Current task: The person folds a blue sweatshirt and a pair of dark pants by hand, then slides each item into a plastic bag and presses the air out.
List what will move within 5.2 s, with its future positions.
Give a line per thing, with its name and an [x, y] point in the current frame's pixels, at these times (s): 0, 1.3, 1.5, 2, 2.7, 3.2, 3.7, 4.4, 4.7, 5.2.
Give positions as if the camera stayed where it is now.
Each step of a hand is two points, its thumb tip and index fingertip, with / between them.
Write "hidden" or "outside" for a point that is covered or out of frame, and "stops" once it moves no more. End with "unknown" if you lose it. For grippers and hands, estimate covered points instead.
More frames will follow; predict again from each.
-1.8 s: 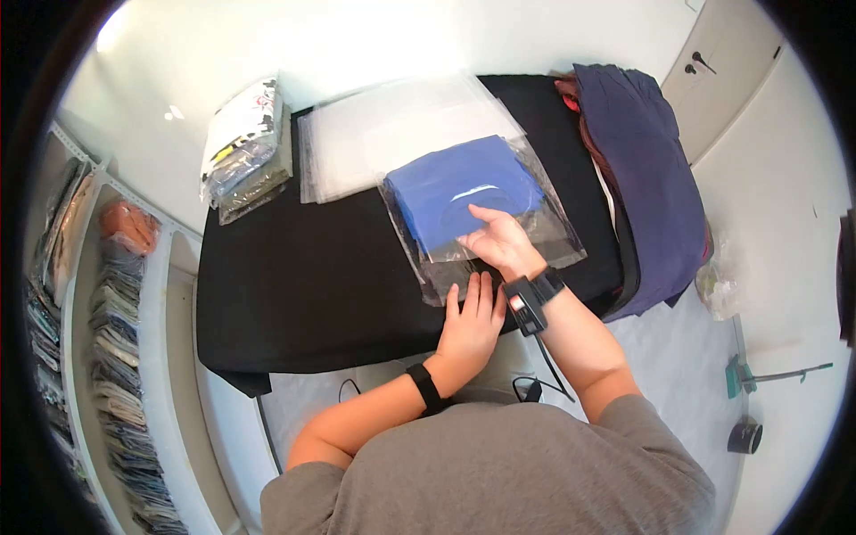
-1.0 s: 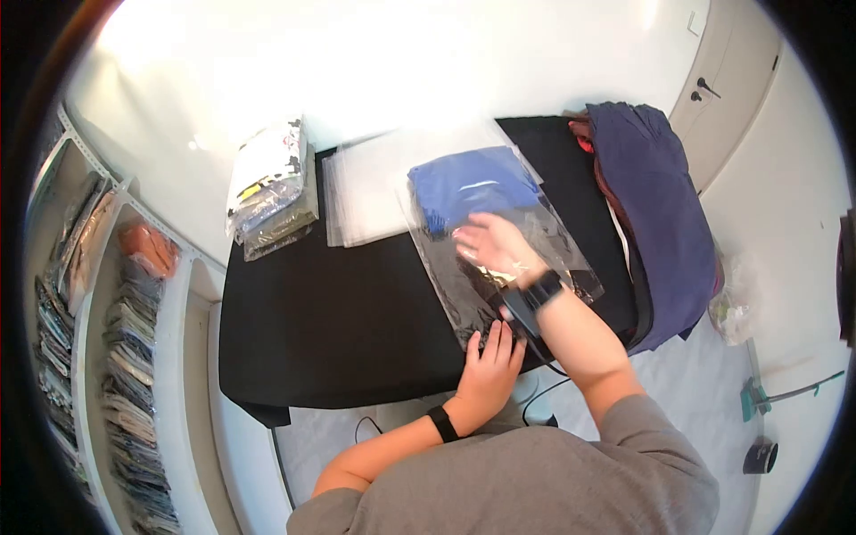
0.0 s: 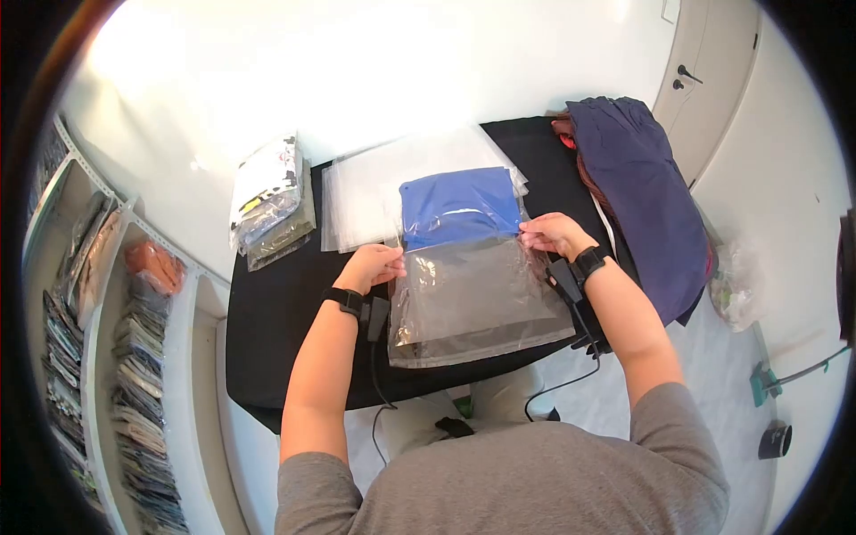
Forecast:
folded blue sweatshirt: [459, 206] [459, 280] [459, 279] [449, 276] [442, 275] [444, 272] stops
clear plastic bag: [467, 257] [458, 295] [459, 277] [447, 269] stops
left hand: [401, 246]/[401, 259] [384, 338]/[388, 330] [372, 307]/[381, 324] [372, 289]/[379, 311] [448, 310]/[448, 263] [446, 310]/[447, 264] [441, 312]/[443, 256] [422, 308]/[427, 267] [403, 333]/[407, 288] [373, 276]/[373, 287]
right hand: [521, 225]/[522, 229] [550, 296]/[544, 295] [546, 280]/[541, 293] [510, 280]/[511, 261] [468, 295]/[456, 263] [467, 296]/[456, 263] [480, 298]/[455, 260] [503, 289]/[475, 259] [522, 314]/[499, 278] [525, 273]/[512, 256]

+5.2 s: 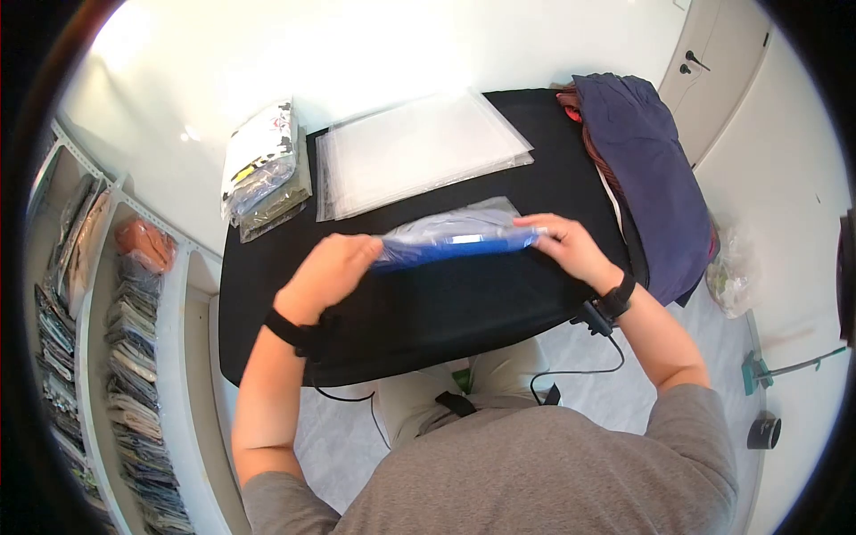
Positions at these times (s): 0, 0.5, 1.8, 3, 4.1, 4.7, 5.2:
folded blue sweatshirt: [457, 241] [431, 266] [431, 272] [398, 238] [259, 131] stops
clear plastic bag: [455, 235] [428, 278] [426, 279] [389, 242] [259, 139] stops
dark navy pants: [651, 181] [651, 181] [651, 181] [651, 181] [651, 181] [660, 172] [663, 164]
left hand: [376, 242]/[375, 254] [328, 241]/[339, 278] [333, 256]/[338, 270] [314, 252]/[331, 236] [264, 177]/[267, 178] [350, 206]/[342, 221] [355, 204]/[345, 220]
right hand: [533, 243]/[520, 225] [504, 219]/[502, 235] [496, 208]/[509, 227] [503, 206]/[491, 218] [517, 265]/[514, 263] [606, 162]/[611, 157] [645, 137]/[646, 138]

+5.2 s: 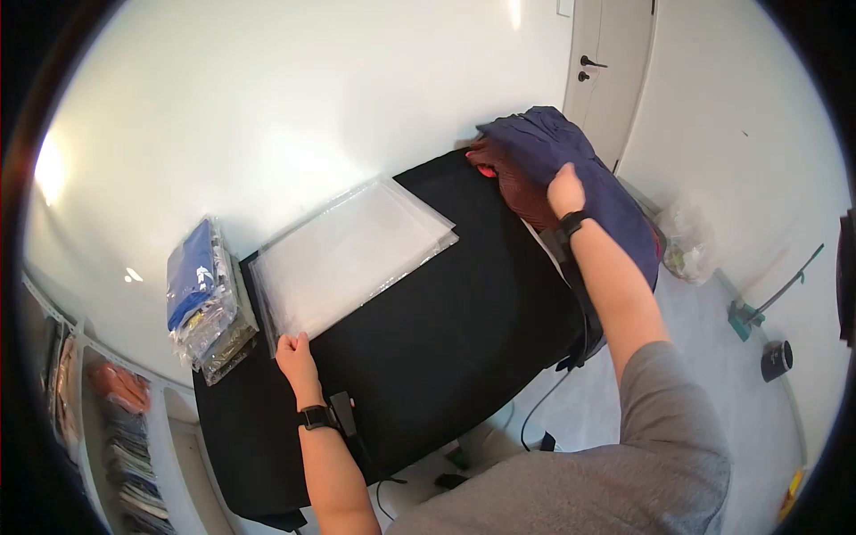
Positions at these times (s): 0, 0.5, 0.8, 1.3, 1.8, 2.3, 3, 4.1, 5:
dark navy pants: [586, 187] [599, 239] [505, 334] [480, 325] [561, 318] [726, 348] [747, 442] [745, 342] [727, 410]
left hand: [301, 334]/[296, 352] [306, 334]/[300, 352] [314, 334]/[310, 350] [363, 324]/[388, 336] [476, 291]/[484, 283] [760, 293]/[739, 268] [770, 346]/[766, 335] [756, 352]/[745, 335] [737, 376]/[763, 323]
right hand: [561, 172]/[562, 172] [589, 134]/[580, 143] [475, 444]/[460, 434] [466, 211]/[478, 197] [631, 178]/[626, 174] [829, 332]/[816, 324] unknown

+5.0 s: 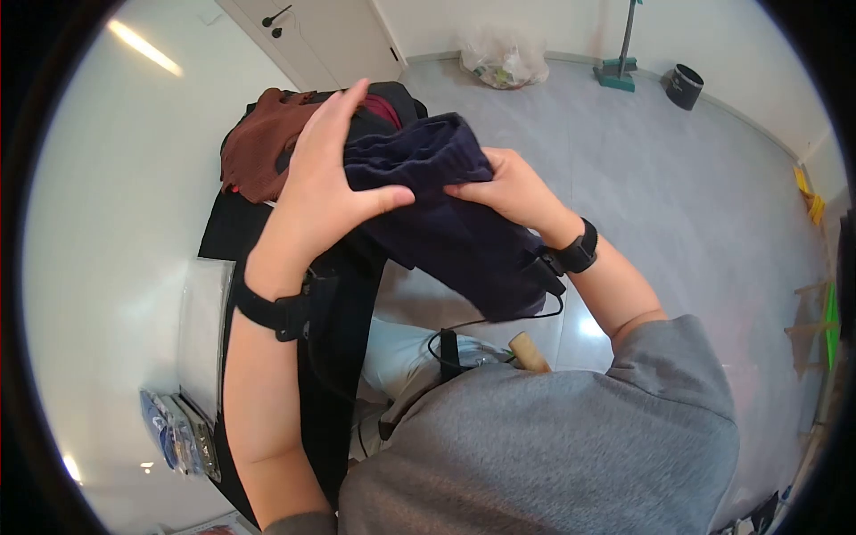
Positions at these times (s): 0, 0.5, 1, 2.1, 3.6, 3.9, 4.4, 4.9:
dark navy pants: [448, 221] [445, 198] [409, 192] [189, 404] [250, 377] [263, 379] [253, 401] [282, 378]
left hand: [402, 179]/[369, 96] [399, 157]/[398, 124] [330, 146]/[328, 105] outside [276, 476]/[258, 455] [300, 480]/[284, 457] [299, 475]/[283, 455] [309, 471]/[285, 456]
right hand: [451, 190]/[443, 172] [534, 194]/[533, 179] [506, 251]/[511, 226] [260, 133]/[250, 127] [250, 179]/[263, 171] [305, 194]/[320, 186] [258, 209]/[267, 198] [298, 180]/[294, 166]

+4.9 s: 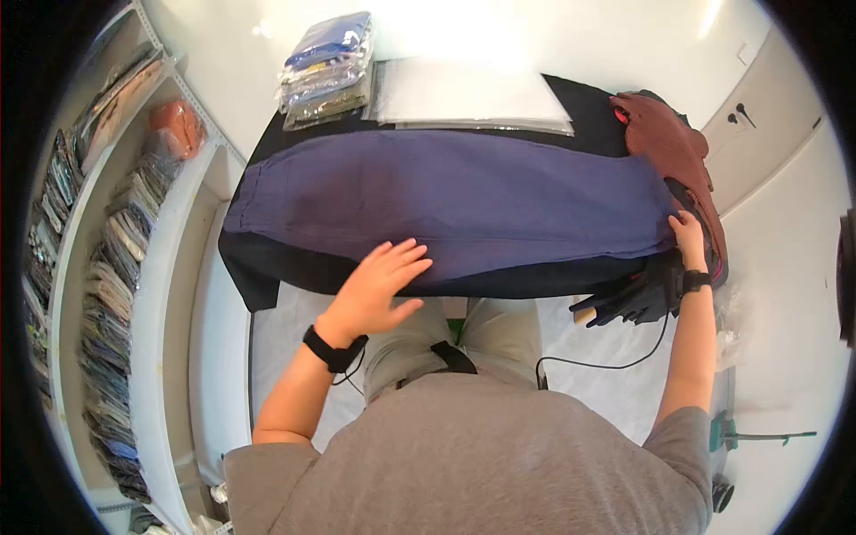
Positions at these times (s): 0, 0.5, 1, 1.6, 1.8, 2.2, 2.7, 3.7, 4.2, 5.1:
dark navy pants: [448, 201] [442, 203] [444, 189] [456, 177] [469, 176] [502, 186] [508, 181] [461, 175] [463, 179] [434, 178]
left hand: [406, 294]/[425, 260] [378, 268]/[392, 253] [376, 244]/[377, 230] [425, 220]/[433, 195] [434, 220]/[438, 192] stops
right hand: [674, 215]/[680, 207] [457, 279]/[441, 247] [475, 246]/[476, 231] [481, 209]/[501, 218] [515, 213]/[532, 218] [677, 239]/[685, 246] [681, 207]/[671, 202] [537, 228]/[529, 186] [547, 239]/[545, 194] [558, 212]/[558, 203]

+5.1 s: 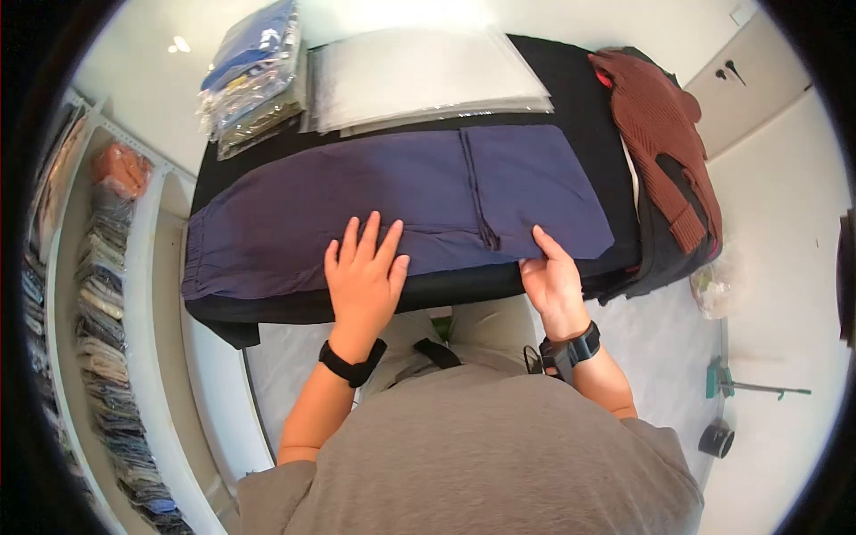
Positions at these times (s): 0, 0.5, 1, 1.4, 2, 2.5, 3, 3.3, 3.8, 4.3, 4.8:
dark navy pants: [395, 207] [337, 219] [316, 219] [308, 225] [313, 222] [318, 210] [376, 203] [375, 207] [366, 209] [369, 208] [361, 212]
left hand: [401, 258]/[397, 225] [396, 265]/[388, 241] [321, 308]/[326, 298] [188, 283]/[174, 279] [203, 275]/[186, 284] [238, 218]/[215, 182] [356, 299]/[363, 243] [347, 290]/[363, 255] [347, 286]/[361, 262] [352, 284]/[363, 277] [347, 285]/[362, 279]
right hand: [545, 228]/[544, 212] [416, 280]/[377, 242] [407, 276]/[361, 251] [398, 270]/[342, 260] [397, 268]/[344, 257] [390, 269]/[347, 255] [422, 289]/[402, 255] [452, 185]/[442, 167] [400, 139]/[407, 112] [380, 132]/[388, 129] [296, 161]/[297, 154]

